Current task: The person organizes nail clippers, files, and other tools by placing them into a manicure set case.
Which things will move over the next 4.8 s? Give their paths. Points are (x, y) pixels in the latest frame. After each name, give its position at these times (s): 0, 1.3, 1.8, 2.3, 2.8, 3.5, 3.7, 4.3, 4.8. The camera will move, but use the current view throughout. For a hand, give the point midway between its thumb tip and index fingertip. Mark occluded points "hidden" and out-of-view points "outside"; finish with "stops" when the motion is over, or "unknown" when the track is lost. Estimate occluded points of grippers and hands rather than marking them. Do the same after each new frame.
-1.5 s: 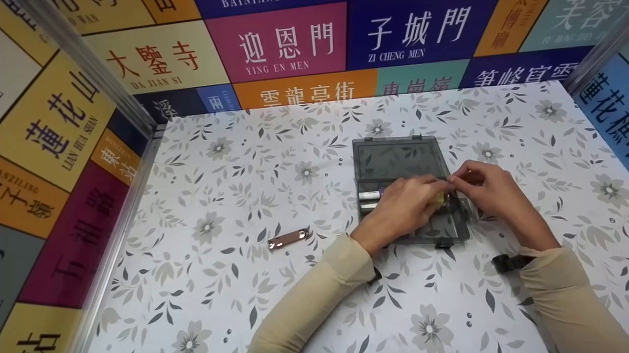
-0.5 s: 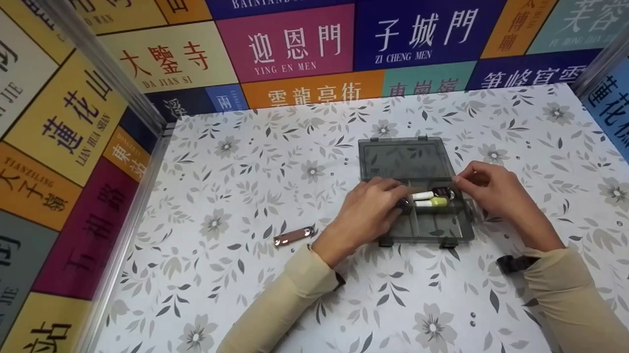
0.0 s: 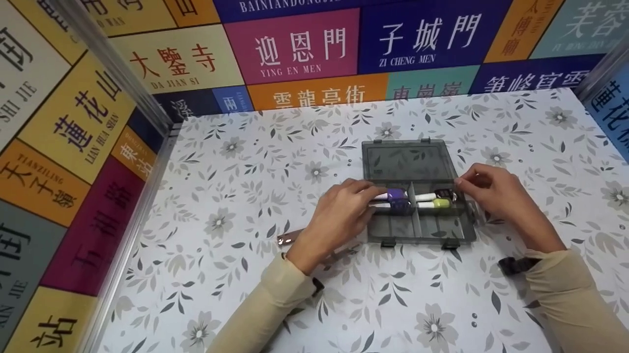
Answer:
brown and silver nail clipper: (291, 237) hidden hidden (301, 233) (300, 232) (301, 233) (304, 233) (314, 228) (327, 224)
left hand: (385, 193) (331, 203) (324, 210) (318, 223) (313, 226) (315, 229) (319, 229) (330, 225) (340, 221)

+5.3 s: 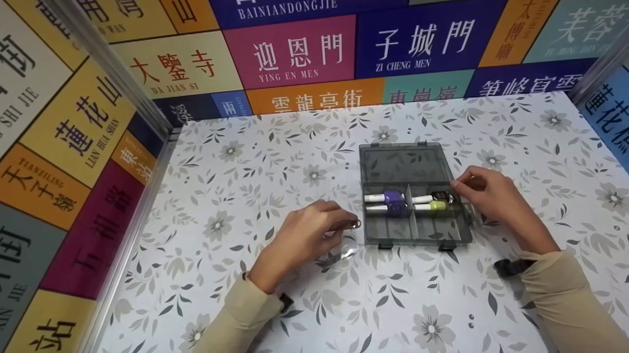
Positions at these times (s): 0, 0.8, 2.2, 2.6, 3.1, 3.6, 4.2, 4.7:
brown and silver nail clipper: (344, 226) (375, 225) (399, 232) (397, 235) (390, 235) stops
left hand: (354, 221) (388, 220) (413, 224) (401, 221) (394, 231) (379, 237) (359, 235) (355, 241)

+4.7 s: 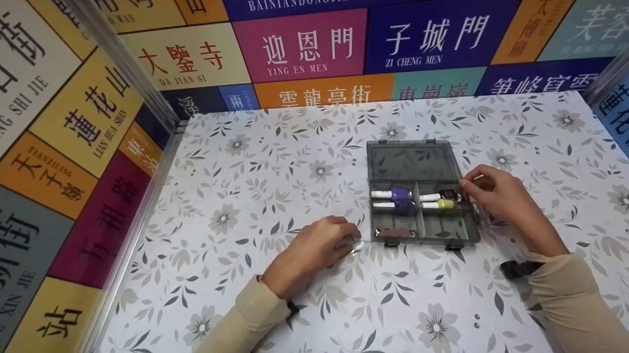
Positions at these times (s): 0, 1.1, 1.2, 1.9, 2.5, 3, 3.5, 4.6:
left hand: (361, 238) (357, 240) (358, 239) (375, 232) (401, 225) (424, 219) (439, 221) (428, 231)

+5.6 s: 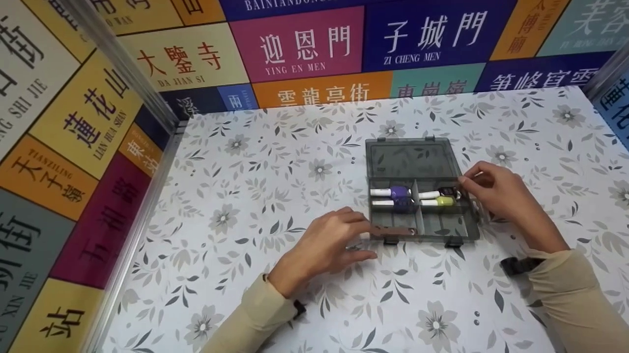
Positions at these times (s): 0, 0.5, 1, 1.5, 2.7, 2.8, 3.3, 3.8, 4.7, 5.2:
left hand: (384, 241) (370, 243) (363, 248) (363, 249) (384, 236) (388, 234) (415, 229) (437, 227) (437, 226) (414, 225)

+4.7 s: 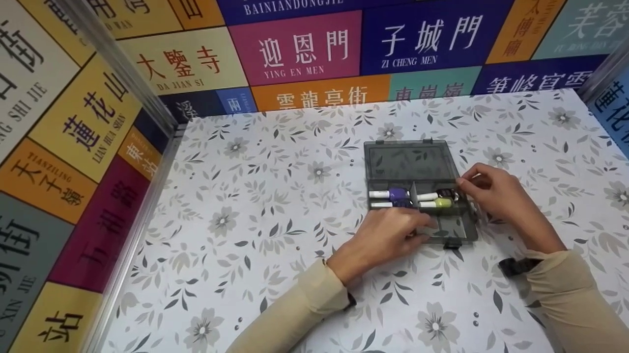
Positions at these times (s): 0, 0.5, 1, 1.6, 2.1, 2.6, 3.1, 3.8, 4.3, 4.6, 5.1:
flat silver nail file: (346, 252) (346, 252) (346, 252) (346, 252) (352, 253) (355, 249) (355, 248) (360, 246) hidden hidden hidden
left hand: (435, 227) (412, 226) (385, 234) (357, 243) (354, 246) (352, 248) (356, 246) (367, 241) (385, 234) (396, 232) (428, 225)

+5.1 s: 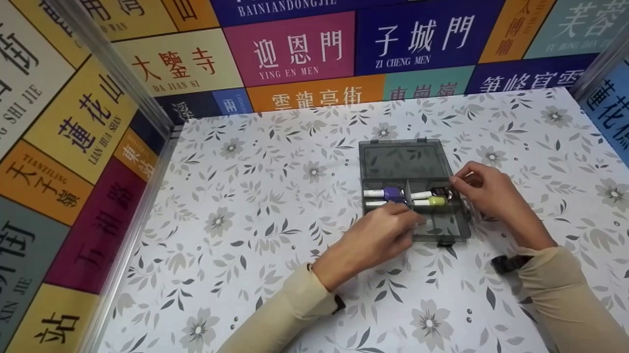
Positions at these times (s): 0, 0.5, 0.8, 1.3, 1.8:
left hand: (421, 222) (437, 219) (434, 222) (439, 224) (449, 226)

